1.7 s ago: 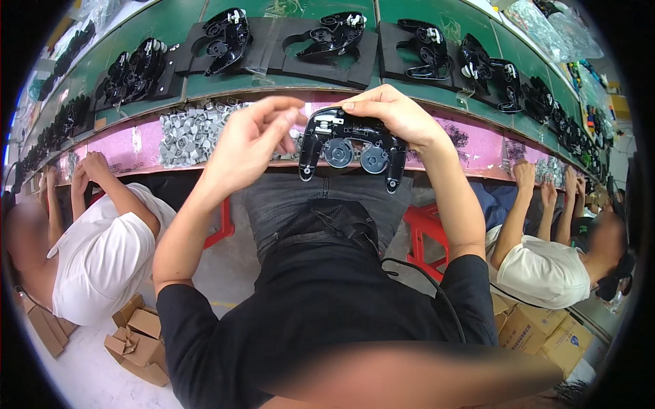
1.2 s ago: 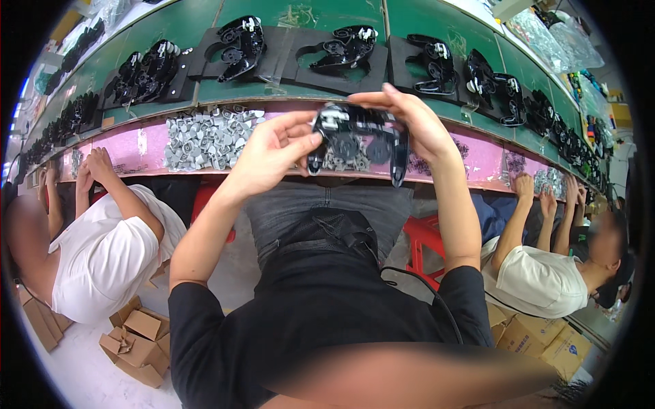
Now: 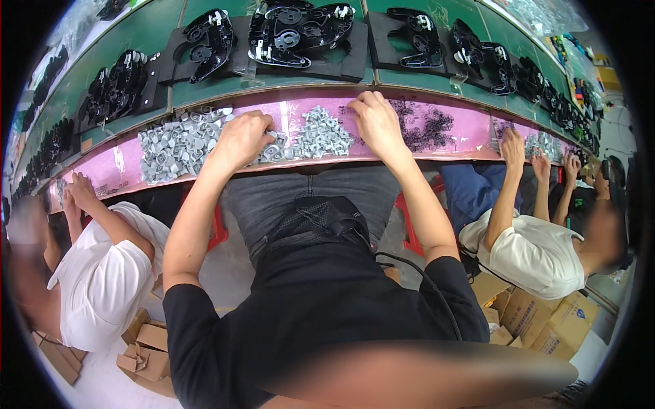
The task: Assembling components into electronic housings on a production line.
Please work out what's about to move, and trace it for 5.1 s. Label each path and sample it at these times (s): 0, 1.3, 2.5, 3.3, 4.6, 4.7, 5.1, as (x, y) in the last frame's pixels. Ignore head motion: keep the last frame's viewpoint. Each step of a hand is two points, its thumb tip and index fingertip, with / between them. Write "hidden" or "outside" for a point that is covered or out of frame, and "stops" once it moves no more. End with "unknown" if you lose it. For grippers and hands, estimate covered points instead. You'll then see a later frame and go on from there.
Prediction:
small grey plastic bracket: hidden (267, 117) (283, 133) (269, 136) (203, 144) (201, 142) (186, 140)
small black spring: hidden (337, 108) (295, 106) (279, 107) hidden hidden hidden
left hand: (269, 139)/(268, 129) (265, 123)/(265, 113) (280, 142)/(279, 132) (268, 146)/(268, 133) (206, 150)/(205, 136) (204, 148)/(203, 134) (187, 148)/(187, 133)
right hand: (359, 113)/(355, 106) (339, 119)/(334, 109) (301, 114)/(294, 102) (283, 116)/(278, 104) (244, 139)/(244, 129) (238, 139)/(238, 127) (223, 136)/(218, 120)

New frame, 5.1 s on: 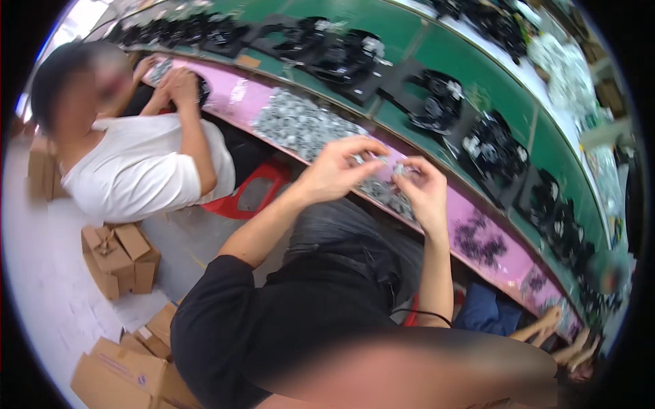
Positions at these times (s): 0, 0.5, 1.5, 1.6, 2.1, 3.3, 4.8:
black controller shell: hidden hidden hidden hidden hidden outside (394, 153)
small grey plastic bracket: (381, 160) (392, 179) (392, 170) (393, 169) (390, 169) (358, 146) (373, 142)
grey plastic trigger cap: (400, 169) (418, 161) (400, 156) (400, 156) (393, 158) (359, 140) (371, 136)
left hand: (379, 166)/(385, 154) (388, 184)/(399, 172) (387, 180)/(397, 169) (382, 177)/(390, 164) (379, 174)/(381, 162) (353, 152)/(360, 130) (367, 148)/(372, 127)
right hand: (395, 173)/(398, 158) (410, 164)/(413, 148) (413, 162)/(406, 147) (411, 161)/(405, 145) (402, 166)/(396, 149) outside (400, 141)/(402, 128)

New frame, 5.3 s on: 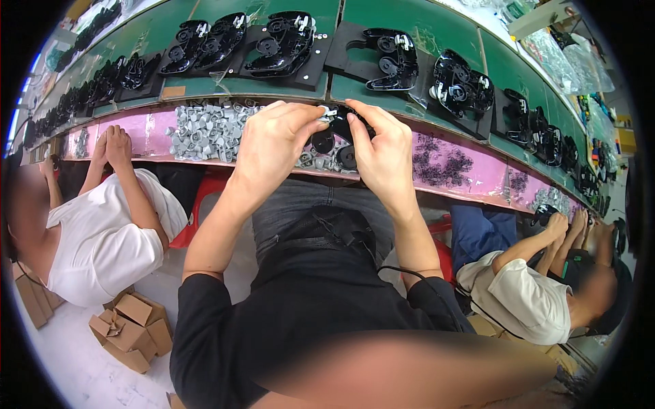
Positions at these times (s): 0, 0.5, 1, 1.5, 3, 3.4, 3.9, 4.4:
black controller shell: (348, 128) (342, 132) (345, 135) (346, 136) (417, 76) stops
left hand: (320, 127)/(318, 111) (314, 125)/(325, 97) (314, 137)/(313, 128) (311, 137)/(313, 132) (283, 122)/(286, 118) (305, 146)/(303, 139) (305, 134)/(302, 129) (335, 134)/(337, 128)
right hand: (353, 117)/(353, 102) (349, 118)/(346, 105) (350, 119)/(343, 113) (347, 120)/(340, 117) (436, 138)/(431, 131) (428, 144)/(427, 138) (383, 139)/(387, 139) (369, 138)/(374, 136)

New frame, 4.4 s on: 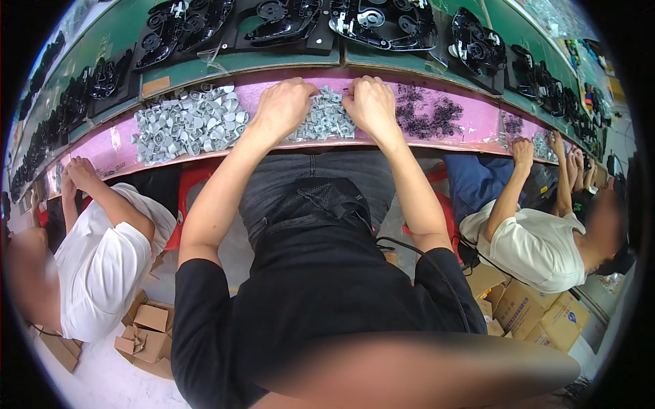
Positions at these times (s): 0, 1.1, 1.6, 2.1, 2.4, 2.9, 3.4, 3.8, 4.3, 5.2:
small grey plastic bracket: hidden hidden hidden hidden (320, 110) (310, 108) (266, 109) (257, 111) (257, 107) (296, 88)
grey plastic trigger cap: hidden hidden hidden hidden hidden hidden hidden hidden (279, 101) (288, 78)
small black spring: hidden (357, 88) (355, 88) (350, 87) (341, 86) (315, 94) hidden hidden hidden hidden
left hand: (311, 98)/(312, 91) (298, 100)/(295, 89) (288, 100)/(287, 88) (288, 97)/(284, 92) (316, 115)/(313, 105) (307, 116)/(305, 102) (259, 119)/(260, 107) (253, 116)/(254, 103) (252, 113)/(253, 98) (291, 111)/(289, 94)
right hand: (351, 95)/(357, 92) (356, 96)/(354, 87) (355, 96)/(351, 87) (350, 95)/(345, 84) (341, 94)/(336, 83) (319, 99)/(311, 91) (279, 133)/(278, 122) (261, 131)/(263, 127) (282, 100)/(277, 88) (317, 73)/(293, 65)

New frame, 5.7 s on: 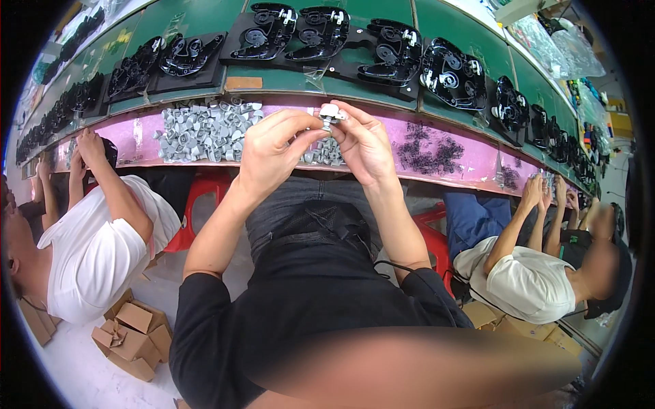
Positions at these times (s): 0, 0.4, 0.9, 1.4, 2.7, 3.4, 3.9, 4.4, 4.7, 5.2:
black controller shell: (191, 56) (191, 56) (191, 56) (191, 56) (191, 56) (292, 129) (291, 133) (289, 133) (287, 133) (280, 138)
small grey plastic bracket: (329, 123) (323, 124) (305, 129) (270, 129) (235, 176) (260, 146) (275, 123) (278, 117) (277, 116) (277, 127)
grey plastic trigger cap: (330, 110) (322, 115) (304, 121) (268, 122) (231, 170) (256, 138) (269, 118) (273, 113) (271, 112) hidden
left hand: (318, 135)/(318, 124) (315, 138)/(310, 127) (300, 137)/(305, 109) (268, 138)/(269, 114) (235, 185)/(232, 160) (252, 157)/(255, 129) (267, 134)/(271, 109) (268, 128)/(270, 109) (263, 127)/(263, 105) (261, 135)/(266, 117)
right hand: (342, 116)/(332, 101) (335, 121)/(326, 107) (320, 116)/(315, 102) (304, 105)/(296, 103) (204, 58)/(194, 80) (293, 99)/(298, 95) (298, 114)/(293, 100) (296, 112)/(286, 104) (295, 113)/(284, 107) (292, 115)/(279, 111)

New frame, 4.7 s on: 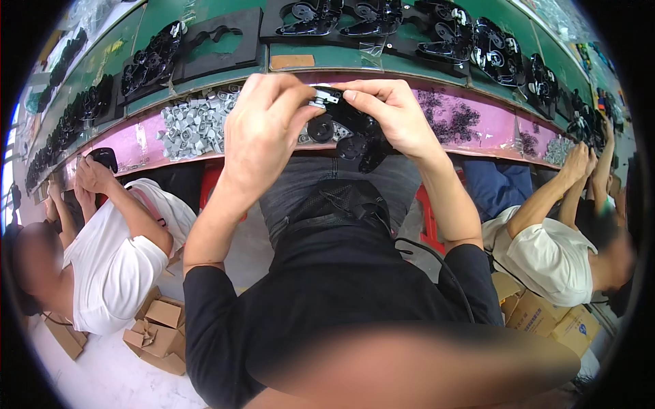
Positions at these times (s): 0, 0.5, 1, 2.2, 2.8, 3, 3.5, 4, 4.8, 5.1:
black controller shell: (351, 121) (348, 127) (353, 126) (351, 133) (353, 133) (354, 131) (359, 121) (285, 35) (296, 38) (296, 38)
small grey plastic bracket: (326, 99) (327, 111) (332, 110) (330, 124) (330, 125) (329, 120) (329, 111) (273, 28) hidden hidden
left hand: (311, 112)/(311, 88) (311, 122)/(316, 102) (311, 124)/(312, 116) (306, 132)/(312, 117) (317, 137)/(313, 123) (314, 130)/(312, 120) (316, 120)/(318, 103) (271, 38)/(260, 31) (306, 112)/(306, 100) (310, 104)/(308, 92)
right hand: (344, 95)/(329, 89) (342, 98)/(324, 93) (347, 96)/(331, 97) (341, 110)/(330, 112) (341, 109)/(330, 114) (343, 105)/(329, 111) (358, 82)/(335, 88) (394, 78)/(377, 75) (401, 128)/(396, 123) (403, 123)/(402, 115)

